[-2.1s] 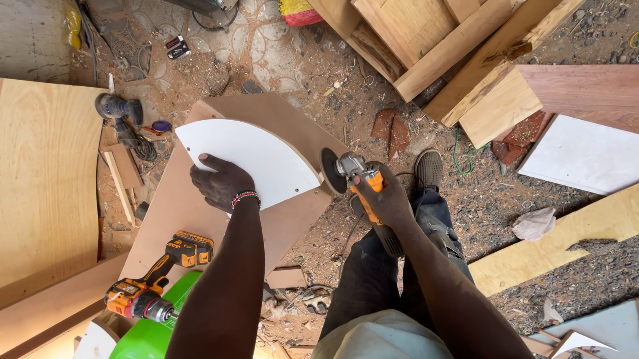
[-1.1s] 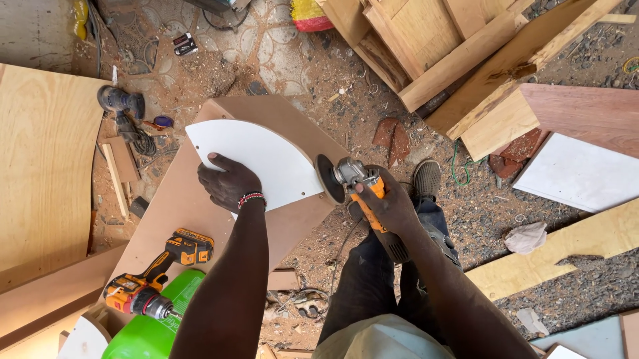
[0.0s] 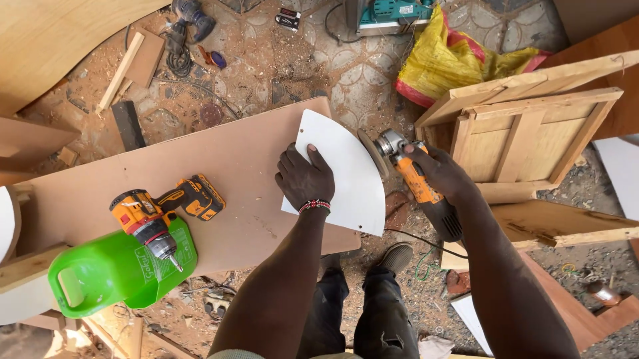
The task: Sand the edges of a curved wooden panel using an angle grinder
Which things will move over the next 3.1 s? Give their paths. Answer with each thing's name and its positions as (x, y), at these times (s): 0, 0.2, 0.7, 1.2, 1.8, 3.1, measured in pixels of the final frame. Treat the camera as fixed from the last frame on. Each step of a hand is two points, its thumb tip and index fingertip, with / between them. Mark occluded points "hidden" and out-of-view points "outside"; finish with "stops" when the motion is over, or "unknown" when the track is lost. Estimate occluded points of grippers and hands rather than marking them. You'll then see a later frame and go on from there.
orange angle grinder: (415, 179) (408, 153) (377, 101) (409, 129) (431, 222) outside
right hand: (400, 147)/(399, 175) (386, 121)/(387, 135) (349, 62)/(359, 81) (386, 96)/(393, 113) (420, 188)/(418, 202) outside/(401, 349)

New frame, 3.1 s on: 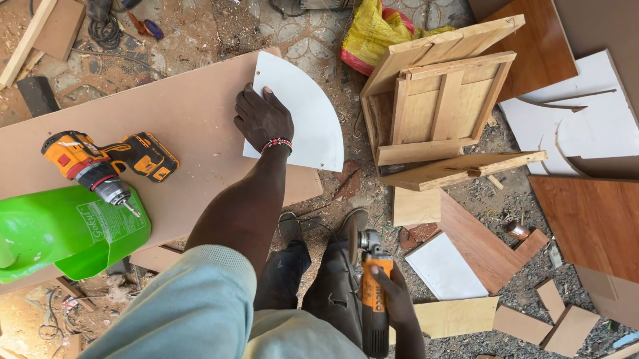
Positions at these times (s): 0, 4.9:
white quarter-round wooden shelf: (296, 118) outside
left hand: (263, 91)/(251, 86) outside

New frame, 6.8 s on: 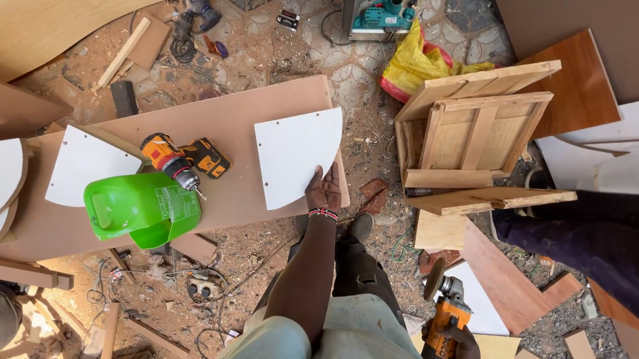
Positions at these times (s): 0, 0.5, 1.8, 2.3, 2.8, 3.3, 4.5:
orange angle grinder: (446, 319) (428, 309) (416, 245) (400, 142) (393, 111) (382, 106) (376, 124)
white quarter-round wooden shelf: (298, 157) (303, 151) (316, 149) (319, 145) (321, 145) (317, 144) (311, 140)
left hand: (320, 168)/(320, 161) (323, 163)/(354, 168) (307, 109)/(304, 119) (314, 104)/(307, 111) (314, 103)/(306, 110) (312, 102)/(305, 113) (306, 103)/(303, 113)
right hand: (441, 329)/(436, 313) (425, 319)/(419, 303) (423, 224)/(413, 230) (401, 109)/(388, 136) (372, 79)/(378, 110) (357, 77)/(368, 110) (360, 89)/(361, 120)

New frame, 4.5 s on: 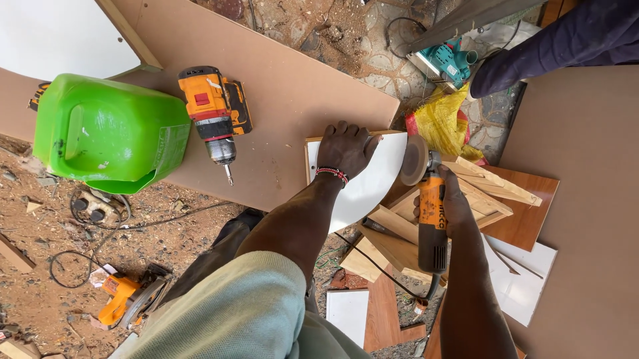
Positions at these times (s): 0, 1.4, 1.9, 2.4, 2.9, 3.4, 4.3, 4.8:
orange angle grinder: (430, 204) (410, 226) (433, 196) (442, 177) (436, 193) (424, 219) (382, 260) (364, 271)
right hand: (439, 166)/(415, 188) (427, 192)/(398, 208) (442, 158)/(417, 179) (443, 133)/(420, 160) (442, 153)/(418, 178) (436, 181)/(409, 200) (404, 229)/(372, 236) (390, 241)/(356, 248)

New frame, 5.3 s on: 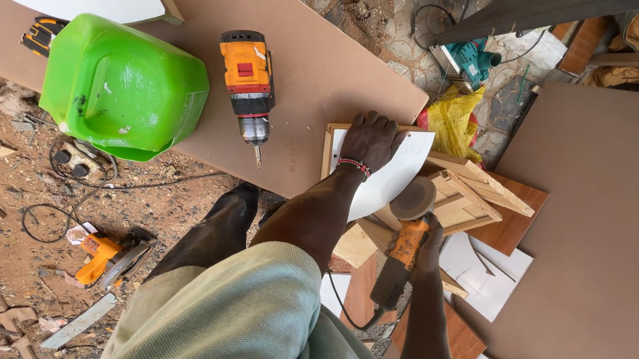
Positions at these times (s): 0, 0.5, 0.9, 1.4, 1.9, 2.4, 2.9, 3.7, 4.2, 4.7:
orange angle grinder: (406, 244) (435, 220) (458, 196) (470, 178) (462, 198) (433, 232) (410, 251) (367, 269) (362, 287) (386, 321)
white quarter-round wooden shelf: (377, 168) (379, 166) (382, 166) (384, 164) (384, 167) (382, 168) (379, 172) (376, 169) (380, 174) (409, 175)
left hand: (406, 134)/(389, 131) (408, 134)/(390, 131) (409, 133)/(392, 133) (412, 133)/(393, 133) (412, 135)/(393, 133) (411, 136)/(392, 133) (408, 137)/(390, 133) (406, 135)/(387, 131) (409, 157)/(403, 127) (401, 186)/(423, 145)
right hand: (432, 217)/(398, 222) (458, 186)/(425, 200) (474, 159)/(443, 178) (483, 139)/(452, 161) (477, 162)/(446, 182) (456, 199)/(422, 213) (434, 221)/(401, 228) (397, 246)/(361, 246) (394, 268)/(359, 266) (414, 308)/(386, 301)

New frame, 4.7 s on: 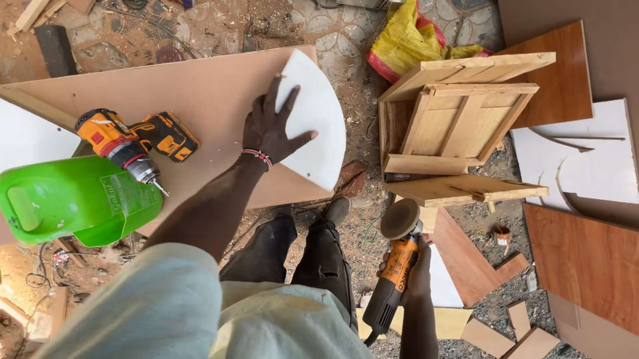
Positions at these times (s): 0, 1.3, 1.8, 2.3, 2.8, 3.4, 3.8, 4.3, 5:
orange angle grinder: (396, 265) (380, 88) (374, 90) (376, 106) (379, 125) (384, 152) (383, 174) (382, 174) (374, 111)
white quarter-round wooden shelf: (310, 122) (278, 94) (268, 97) stops
left hand: (313, 135)/(295, 90) (268, 82)/(237, 72) stops
right hand: (418, 237)/(388, 245) (356, 45)/(361, 89) (346, 49)/(357, 91) (356, 64)/(357, 105) (365, 78)/(361, 118) (375, 106)/(368, 144) (381, 129)/(367, 162) (383, 131)/(368, 164) (357, 66)/(357, 105)

